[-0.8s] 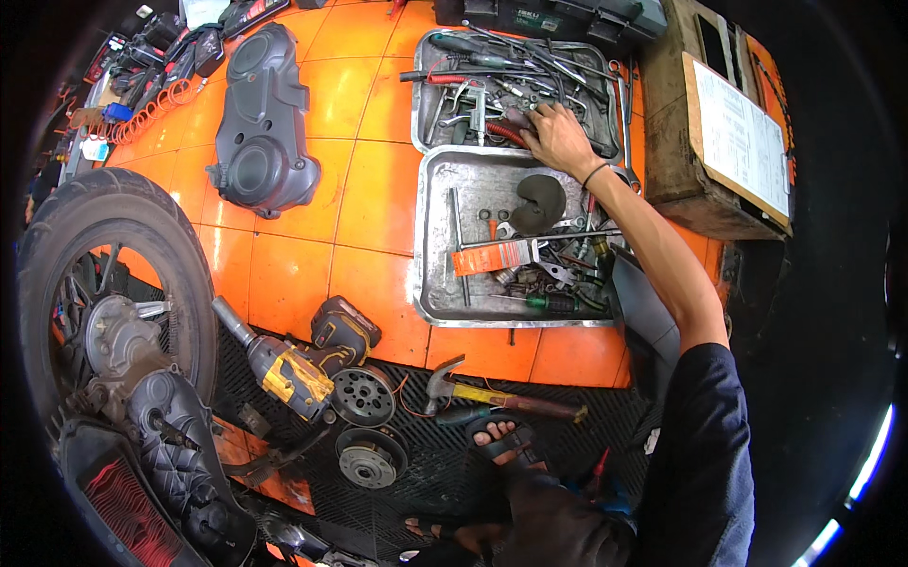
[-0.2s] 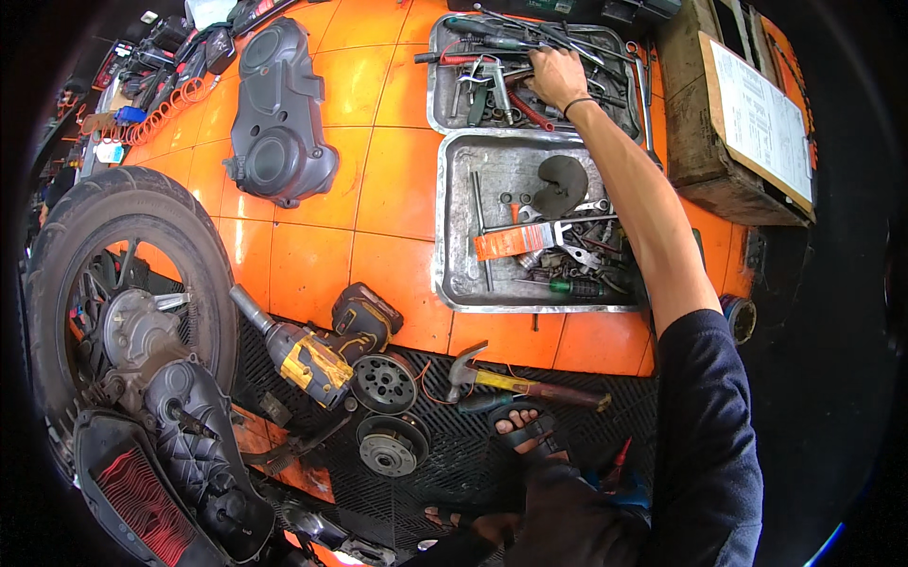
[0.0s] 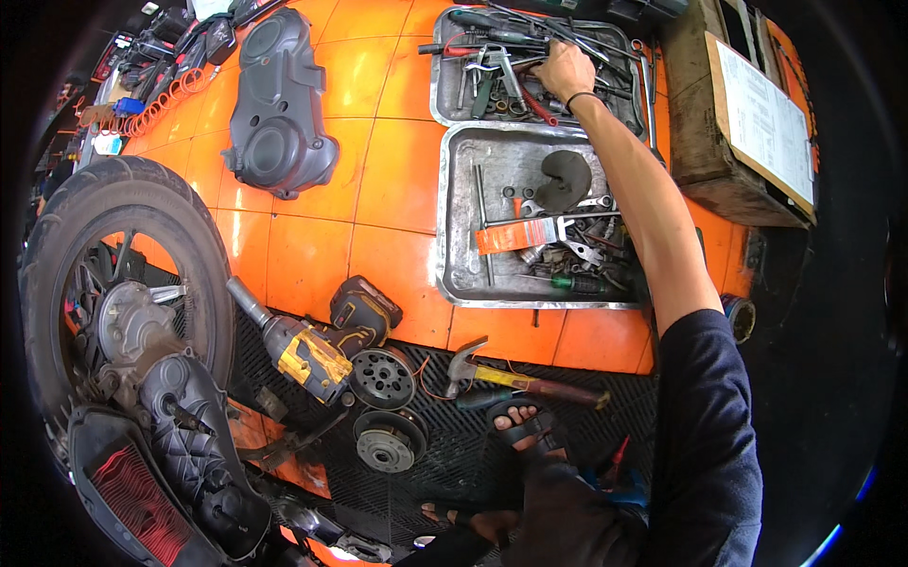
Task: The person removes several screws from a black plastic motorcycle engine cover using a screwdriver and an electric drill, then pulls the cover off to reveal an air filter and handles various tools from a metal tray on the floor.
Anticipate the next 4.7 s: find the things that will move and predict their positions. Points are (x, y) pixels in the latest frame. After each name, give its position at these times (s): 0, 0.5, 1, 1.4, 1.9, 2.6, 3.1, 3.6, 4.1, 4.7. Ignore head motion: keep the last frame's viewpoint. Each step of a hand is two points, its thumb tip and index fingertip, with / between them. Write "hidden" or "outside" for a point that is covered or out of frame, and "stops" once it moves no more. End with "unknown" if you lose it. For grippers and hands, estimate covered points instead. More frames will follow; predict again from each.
maroon sandpaper piece: hidden (567, 60) (573, 52) (573, 52) (573, 52) (573, 52) (566, 64) (569, 34) (569, 34) (578, 33)
red-handled pliers: (536, 105) (536, 93) (537, 81) (535, 73) (533, 72) (539, 87) (520, 76) (545, 92) stops
silver wrench: (506, 74) (509, 61) (533, 51) (533, 51) (533, 51) (533, 51) (524, 54) (527, 60) (527, 60) (512, 58)
left hand: (515, 526)/(517, 522) (515, 530)/(517, 527) (513, 522)/(515, 518) (514, 520)/(515, 516) (512, 518)/(514, 515) (507, 517)/(510, 514) stops
right hand: (534, 67)/(552, 55) (538, 97)/(520, 91) (539, 112)/(532, 95) (533, 101)/(535, 103) (532, 107)/(529, 101) (535, 106)/(563, 83) (504, 85)/(529, 79) (524, 106)/(547, 101) (576, 88)/(584, 78) (509, 76)/(528, 33)

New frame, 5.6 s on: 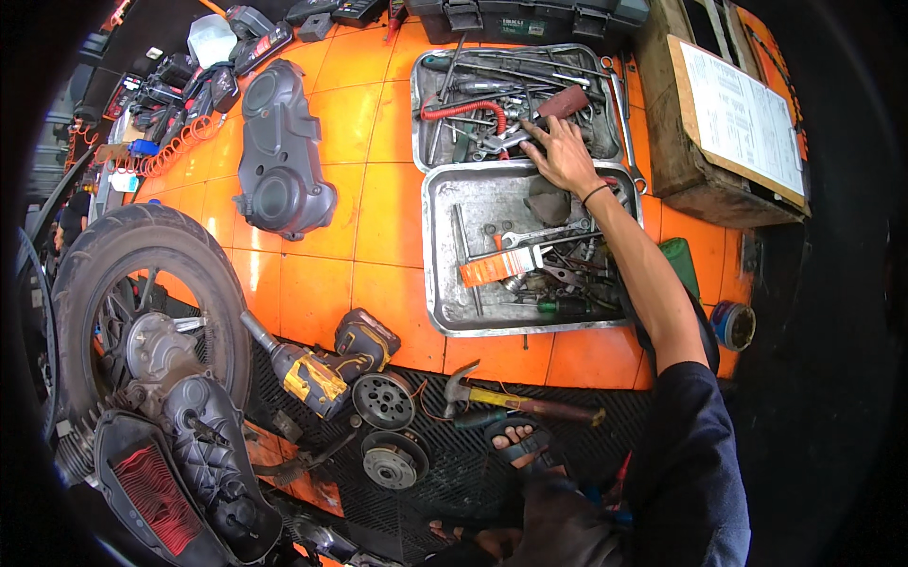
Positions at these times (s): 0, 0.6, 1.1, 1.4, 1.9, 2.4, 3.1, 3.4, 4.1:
left hand: (519, 523)/(525, 518) (517, 537)/(524, 532) (511, 537)/(518, 530) outside outside outside outside outside outside
right hand: (526, 145)/(527, 121) (528, 135)/(534, 117) (513, 481)/(495, 472) (519, 474)/(505, 462) (260, 562)/(239, 549) outside outside (472, 564)/(439, 555) outside/(494, 555)

